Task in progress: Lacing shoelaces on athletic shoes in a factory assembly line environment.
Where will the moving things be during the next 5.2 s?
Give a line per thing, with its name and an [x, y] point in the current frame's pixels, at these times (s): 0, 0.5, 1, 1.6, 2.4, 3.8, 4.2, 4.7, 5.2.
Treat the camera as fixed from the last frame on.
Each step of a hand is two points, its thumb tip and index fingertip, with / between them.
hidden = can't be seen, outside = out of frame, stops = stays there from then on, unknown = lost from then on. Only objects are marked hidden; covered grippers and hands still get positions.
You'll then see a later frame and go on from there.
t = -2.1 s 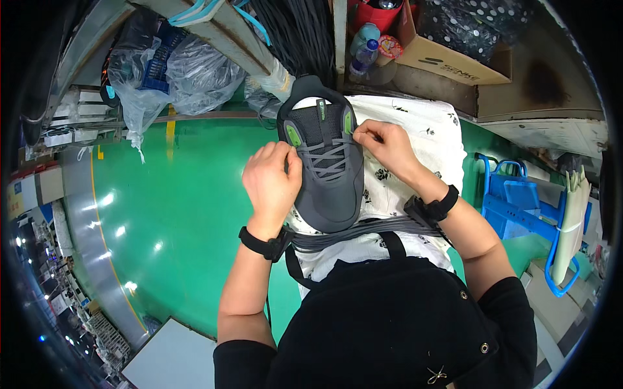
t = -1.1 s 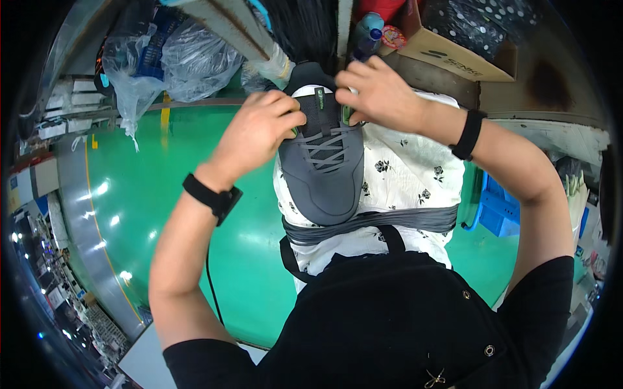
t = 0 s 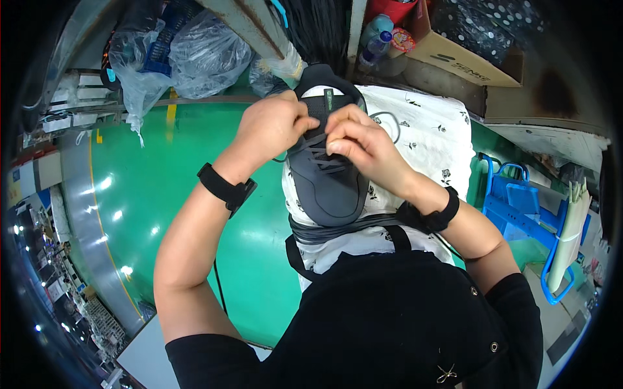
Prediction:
gray shoe upper with green accents: [327, 151] [327, 152] [325, 145] [325, 145] [323, 149] [336, 152] [332, 165] hidden hidden
gray shoelace: [322, 156] [326, 156] [333, 154] [331, 149] [329, 149] [336, 149] [389, 155] hidden hidden
left hand: [307, 118]/[300, 119] [306, 129]/[300, 133] [332, 151]/[324, 125] [258, 127]/[258, 122] [288, 127]/[284, 131] [299, 98]/[306, 93] [292, 151]/[314, 107] unknown
right hand: [326, 155]/[331, 158] [333, 138]/[334, 143] [356, 132]/[337, 135] [372, 113]/[371, 112] [356, 118]/[354, 100] [376, 79]/[374, 69] [410, 101]/[381, 63] [506, 93]/[500, 71] [445, 106]/[438, 82]

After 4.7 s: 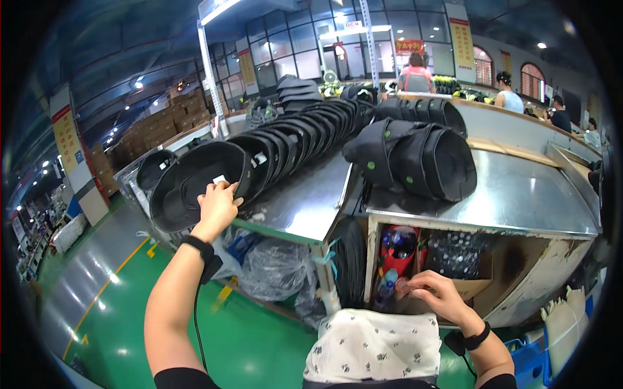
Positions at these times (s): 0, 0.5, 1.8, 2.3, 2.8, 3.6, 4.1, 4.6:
gray shoe upper with green accents: [197, 183] [224, 185] [223, 190] [223, 190] hidden hidden hidden hidden
gray shoe upper with green accents: [445, 163] [445, 163] [494, 161] [343, 351] [345, 348] stops
gray shoelace: hidden hidden hidden hidden hidden [318, 339] [292, 373] outside
left hand: [241, 202]/[236, 185] [267, 206]/[258, 179] [336, 317]/[341, 289] [337, 322]/[327, 308] [334, 312]/[329, 314] [247, 348]/[252, 344] [186, 366]/[188, 364] [157, 378]/[160, 378]
right hand: [415, 292]/[411, 285] [388, 305]/[386, 297] [491, 186]/[494, 169] [370, 296]/[366, 302] [372, 352]/[374, 343] [457, 286]/[448, 281] [522, 270]/[517, 263] [522, 267]/[519, 259]

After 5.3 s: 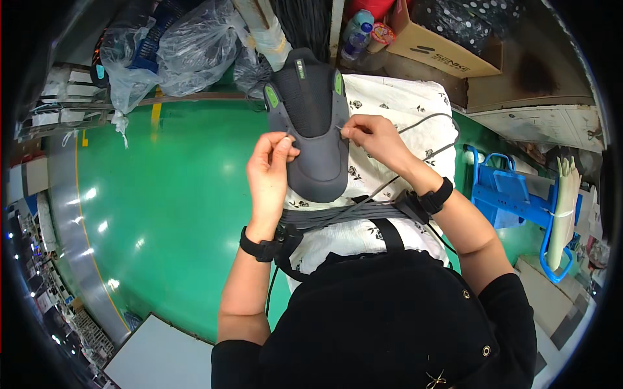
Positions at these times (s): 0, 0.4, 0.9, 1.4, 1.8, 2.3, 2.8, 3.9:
gray shoe upper with green accents: [311, 128] [307, 130] [307, 129] [304, 133] [302, 131] [306, 126] [313, 100] [316, 96]
gray shoelace: [394, 179] [384, 185] [386, 183] [398, 181] [367, 129] [405, 119] [413, 118] [395, 112]
left hand: [286, 141]/[290, 139] [279, 143]/[280, 152] [285, 141]/[281, 149] [280, 148]/[272, 137] [285, 134]/[278, 134] [289, 130]/[283, 129] [275, 130]/[270, 127] [269, 126]/[257, 122]
right hand: [346, 130]/[348, 136] [336, 137]/[344, 140] [332, 135]/[339, 131] [338, 140]/[333, 126] [322, 123]/[330, 123] [317, 105]/[317, 109] [286, 151]/[282, 148] [283, 132]/[279, 136]

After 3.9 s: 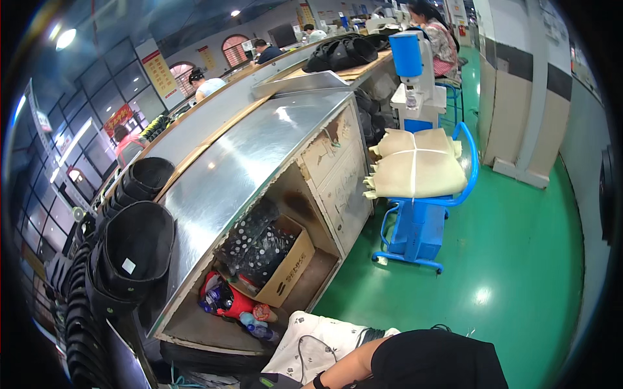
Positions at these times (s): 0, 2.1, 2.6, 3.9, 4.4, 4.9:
gray shoe upper with green accents: [275, 381] outside outside outside outside outside
gray shoelace: [310, 340] outside outside outside outside outside

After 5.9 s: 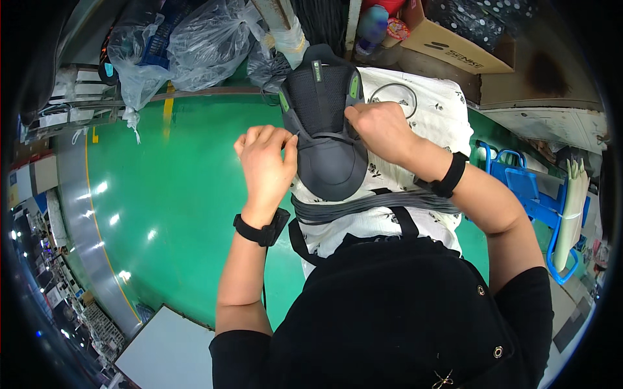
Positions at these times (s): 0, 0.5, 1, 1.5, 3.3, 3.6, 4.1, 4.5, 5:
gray shoelace: [328, 137] [332, 135] [332, 137] [332, 132] [325, 131] [324, 129] [327, 130] [326, 123] [330, 131]
left hand: [293, 138]/[289, 142] [299, 131]/[296, 125] [304, 133]/[299, 130] [318, 95]/[318, 101] [282, 124]/[281, 120] [288, 125]/[285, 127] [298, 119]/[296, 125] [283, 121]/[285, 107] [317, 95]/[310, 90]
right hand: [360, 124]/[361, 121] [363, 121]/[357, 108] [349, 126]/[358, 122] [321, 106]/[311, 99] [365, 112]/[364, 111] [359, 109]/[363, 109] [364, 107]/[360, 96] [368, 111]/[366, 99] [342, 117]/[348, 119]

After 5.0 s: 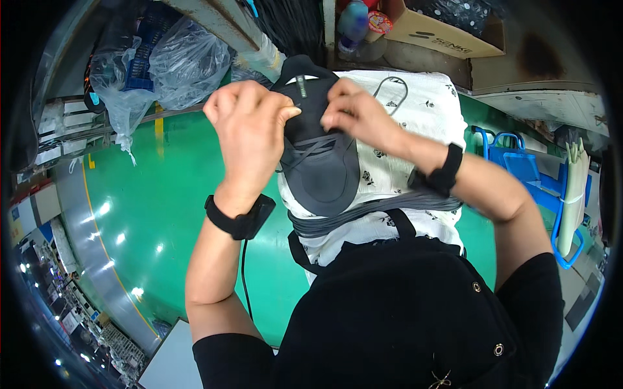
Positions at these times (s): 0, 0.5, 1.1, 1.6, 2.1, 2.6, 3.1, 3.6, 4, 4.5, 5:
gray shoe upper with green accents: [316, 139] [328, 137] [331, 137] [319, 138] [312, 137] [312, 140] [312, 140] [317, 137] [313, 138] [320, 132] [315, 137]
gray shoelace: [314, 148] [329, 144] [329, 139] [311, 141] [314, 142] [312, 130] [310, 136] [326, 132] [313, 135] [333, 126] [322, 135]
left hand: [295, 114]/[287, 109] [307, 115]/[294, 104] [311, 122]/[311, 109] [299, 88]/[296, 88] [294, 136]/[290, 129] [207, 140]/[212, 135] [188, 171]/[184, 156] [313, 131]/[310, 130] [284, 151]/[283, 149] [288, 161]/[295, 145] [307, 166]/[305, 160]
right hand: [326, 130]/[332, 131] [314, 236]/[320, 227] [346, 135]/[344, 137] [324, 111]/[326, 111] [316, 115]/[317, 102] [431, 56]/[415, 58] [382, 117]/[378, 115] [344, 133]/[348, 141] [346, 140]/[351, 131] [531, 89]/[524, 81] [349, 186]/[351, 177]

